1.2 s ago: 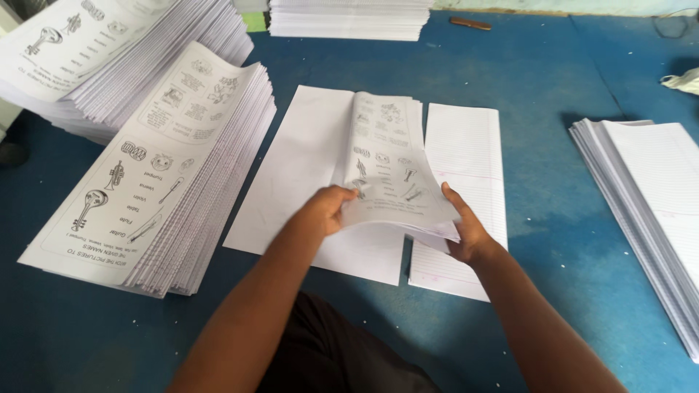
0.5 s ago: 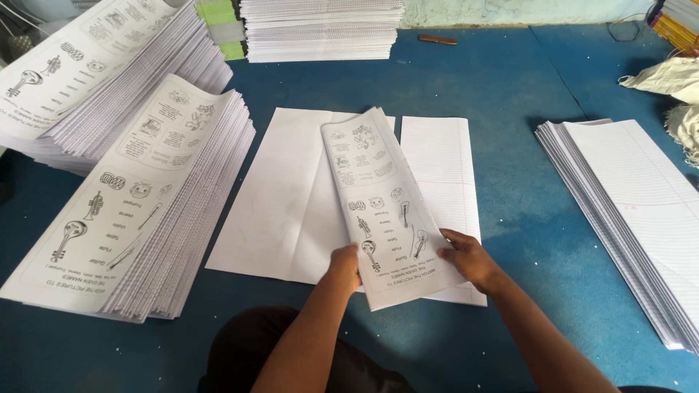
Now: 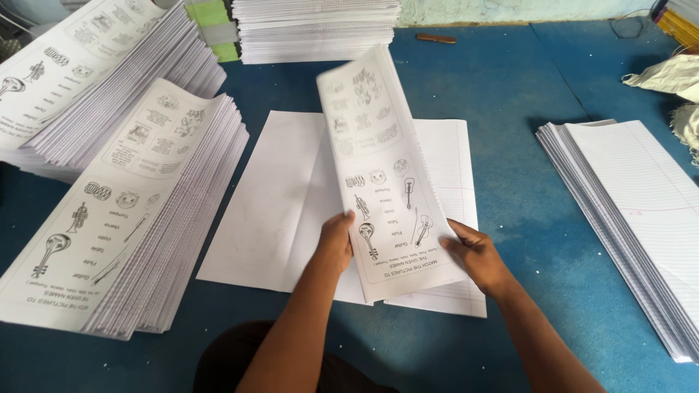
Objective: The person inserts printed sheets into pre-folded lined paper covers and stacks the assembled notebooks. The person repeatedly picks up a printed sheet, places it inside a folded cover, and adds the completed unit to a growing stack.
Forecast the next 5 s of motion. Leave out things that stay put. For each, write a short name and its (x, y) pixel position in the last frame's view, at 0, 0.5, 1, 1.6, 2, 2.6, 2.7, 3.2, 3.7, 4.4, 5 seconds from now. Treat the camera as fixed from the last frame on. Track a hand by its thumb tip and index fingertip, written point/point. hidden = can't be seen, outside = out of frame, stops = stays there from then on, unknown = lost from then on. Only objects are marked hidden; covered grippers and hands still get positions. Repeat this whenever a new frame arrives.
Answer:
bundle of folded printed sheets: (382, 180) (393, 142) (453, 131) (444, 150) stops
left hand: (354, 204)/(365, 207) (364, 186)/(372, 178) (393, 196)/(404, 194) (387, 195)/(391, 191) (391, 208)/(401, 203) (393, 216)/(401, 210) (393, 218)/(402, 214) (386, 196)/(388, 187) (381, 175)/(390, 171) (391, 209)/(397, 203) (392, 218)/(398, 216)
right hand: (441, 242)/(434, 222) (442, 243)/(441, 224) (476, 182)/(471, 172) (468, 191)/(467, 177) (465, 205)/(467, 191) (459, 213)/(457, 204) (460, 214)/(457, 205) (458, 216)/(455, 209) (457, 214)/(457, 206) (463, 208)/(461, 200) (454, 221)/(452, 214)

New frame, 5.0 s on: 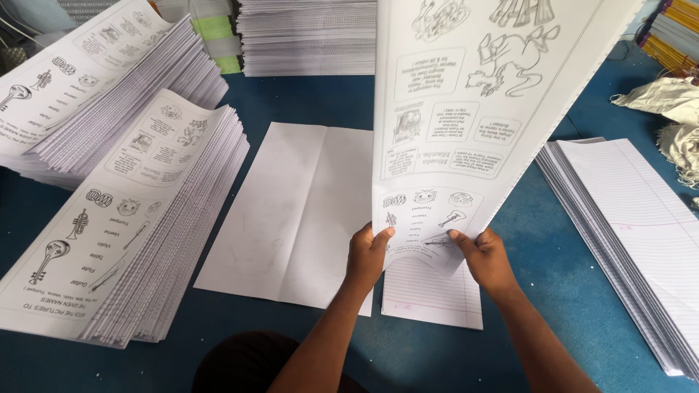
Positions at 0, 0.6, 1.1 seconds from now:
bundle of folded printed sheets: (446, 164) (409, 129) (258, 122)
left hand: (390, 230)/(396, 227) (353, 199)/(362, 190) (210, 181)/(218, 174)
right hand: (451, 233)/(449, 226) (425, 213)/(427, 194) (277, 199)/(283, 175)

